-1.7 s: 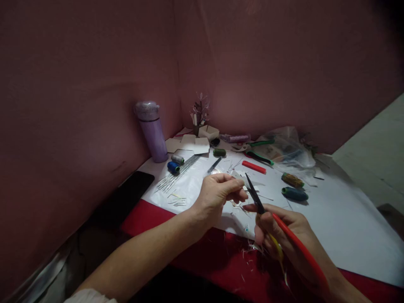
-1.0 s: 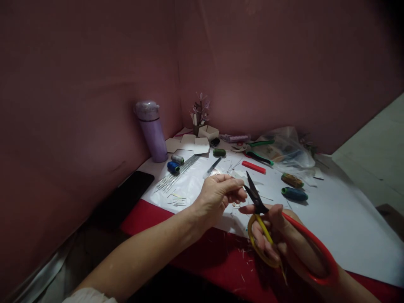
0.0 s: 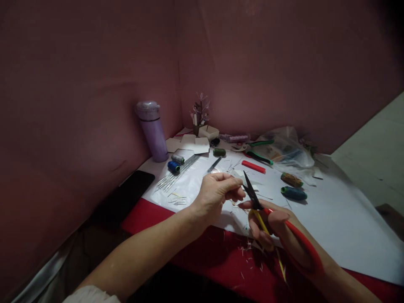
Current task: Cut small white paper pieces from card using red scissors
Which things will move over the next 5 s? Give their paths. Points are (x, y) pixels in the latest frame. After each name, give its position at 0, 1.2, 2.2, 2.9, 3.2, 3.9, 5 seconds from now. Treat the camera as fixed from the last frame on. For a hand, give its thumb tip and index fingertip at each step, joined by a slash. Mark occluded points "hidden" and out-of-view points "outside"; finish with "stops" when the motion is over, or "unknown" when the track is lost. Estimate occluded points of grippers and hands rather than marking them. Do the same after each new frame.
right hand: (273, 205)/(241, 205) (253, 215)/(251, 222) (256, 215)/(241, 207) (252, 216)/(247, 218) (253, 215)/(244, 209) (252, 216)/(242, 207) (254, 219)/(243, 207)

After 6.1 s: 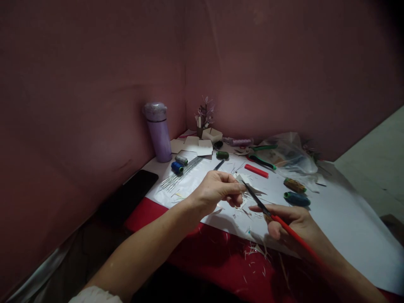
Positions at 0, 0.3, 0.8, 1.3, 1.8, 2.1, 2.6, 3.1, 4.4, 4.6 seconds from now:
left hand: (249, 187)/(239, 193) (249, 185)/(238, 191) (249, 185)/(238, 191) (249, 186)/(238, 193) (248, 188)/(238, 194) (249, 189)/(237, 195) (249, 191)/(235, 196) (250, 195)/(236, 199) (246, 200)/(236, 201) (246, 201)/(235, 202)
right hand: (260, 223)/(249, 215) (258, 224)/(247, 211) (256, 223)/(247, 214) (264, 228)/(249, 213) (265, 228)/(251, 217) (264, 227)/(252, 217) (262, 232)/(251, 215) (262, 231)/(248, 218) (265, 237)/(251, 221) (266, 236)/(252, 222)

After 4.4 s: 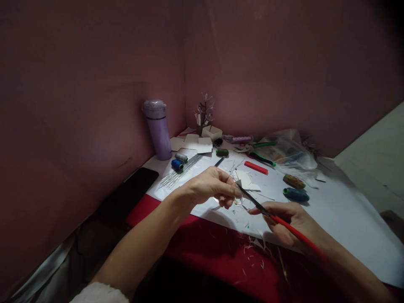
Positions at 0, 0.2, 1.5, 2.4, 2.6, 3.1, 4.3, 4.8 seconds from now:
red and yellow handled scissors: (272, 218) (272, 218) (278, 196) (304, 204) (305, 205) (308, 208) (296, 202) (298, 203)
small white paper piece: (239, 185) (238, 186) (244, 185) (266, 199) (266, 198) (268, 199) (261, 197) (264, 198)
left hand: (245, 194)/(235, 196) (244, 195)/(234, 197) (247, 182)/(241, 186) (269, 201)/(263, 197) (267, 196)/(261, 195) (270, 198)/(264, 196) (262, 196)/(255, 196) (267, 201)/(260, 200)
right hand: (263, 231)/(250, 216) (264, 230)/(251, 217) (269, 199)/(261, 189) (271, 200)/(281, 190) (272, 201)/(282, 192) (273, 201)/(284, 192) (270, 198)/(275, 190) (269, 200)/(278, 190)

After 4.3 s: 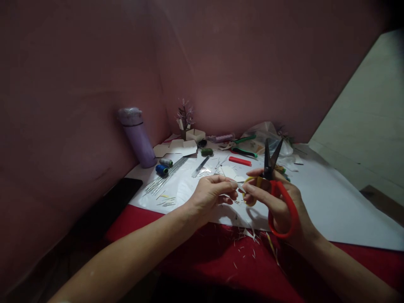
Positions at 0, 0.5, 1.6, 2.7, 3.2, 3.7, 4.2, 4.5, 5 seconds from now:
red and yellow handled scissors: (270, 183) (271, 183) (272, 183) (272, 184) (273, 185) (262, 189) (272, 185) stops
small white paper piece: (240, 185) (242, 185) (240, 185) (243, 187) (242, 187) (235, 178) (242, 186) stops
left hand: (240, 183)/(235, 186) (244, 187)/(240, 189) (240, 180)/(236, 183) (243, 183)/(239, 187) (243, 183)/(239, 188) (235, 175)/(231, 180) (245, 185)/(241, 190) stops
right hand: (246, 184)/(251, 175) (246, 186)/(253, 175) (247, 186)/(252, 174) (246, 187)/(252, 175) (246, 188)/(253, 175) (246, 188)/(243, 181) (246, 187)/(253, 177) stops

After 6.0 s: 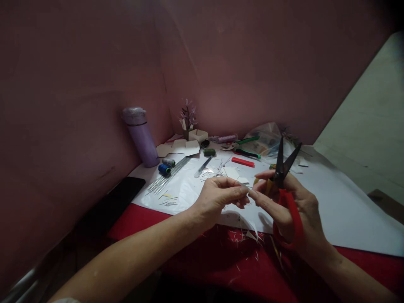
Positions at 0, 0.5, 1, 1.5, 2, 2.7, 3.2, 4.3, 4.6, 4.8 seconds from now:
red and yellow handled scissors: (280, 189) (261, 194) (257, 198) (256, 199) (256, 199) (256, 199) (260, 193) (258, 197) stops
small white paper piece: (248, 189) (234, 175) (228, 170) (228, 171) (228, 172) (228, 171) (228, 171) stops
left hand: (251, 188)/(246, 193) (237, 173)/(234, 178) (230, 170)/(228, 174) (231, 170)/(227, 174) (231, 171)/(227, 175) (230, 171)/(228, 174) (230, 171)/(227, 174) (235, 174)/(230, 179) stops
right hand: (251, 190)/(258, 178) (252, 191)/(242, 196) (247, 197)/(258, 218) (246, 201)/(257, 217) (246, 200)/(252, 216) (246, 200)/(251, 212) (247, 192)/(242, 194) (251, 200)/(236, 197) (250, 202)/(236, 195) (249, 204)/(236, 195)

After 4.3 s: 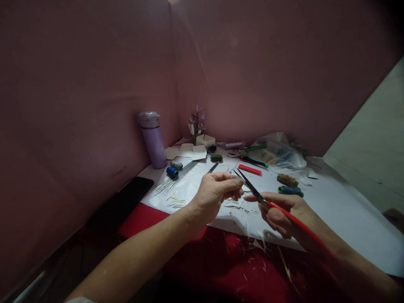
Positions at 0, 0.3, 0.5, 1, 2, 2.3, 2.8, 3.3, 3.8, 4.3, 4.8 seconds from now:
red and yellow handled scissors: (268, 205) (268, 206) (267, 205) (267, 206) (268, 206) (270, 200) (279, 198) (277, 202) (276, 202) (270, 205) (268, 209)
small white paper piece: (242, 180) (241, 180) (241, 180) (240, 180) (239, 179) (244, 181) (255, 191) (257, 195) (256, 194) (246, 182) (241, 180)
left hand: (245, 180)/(240, 185) (244, 179)/(240, 183) (245, 180)/(241, 184) (243, 180)/(240, 183) (243, 180)/(238, 184) (245, 180)/(241, 184) (254, 188)/(251, 191) (260, 195)/(255, 198) (257, 190)/(252, 193) (249, 181)/(245, 184) (247, 179)/(241, 183)
right hand: (262, 207)/(244, 204) (260, 209)/(245, 202) (259, 211)/(245, 202) (257, 210)/(245, 203) (253, 213)/(245, 205) (254, 199)/(248, 195) (264, 194)/(258, 192) (259, 201)/(261, 206) (260, 198)/(261, 205) (275, 206)/(255, 209) (276, 212)/(252, 212)

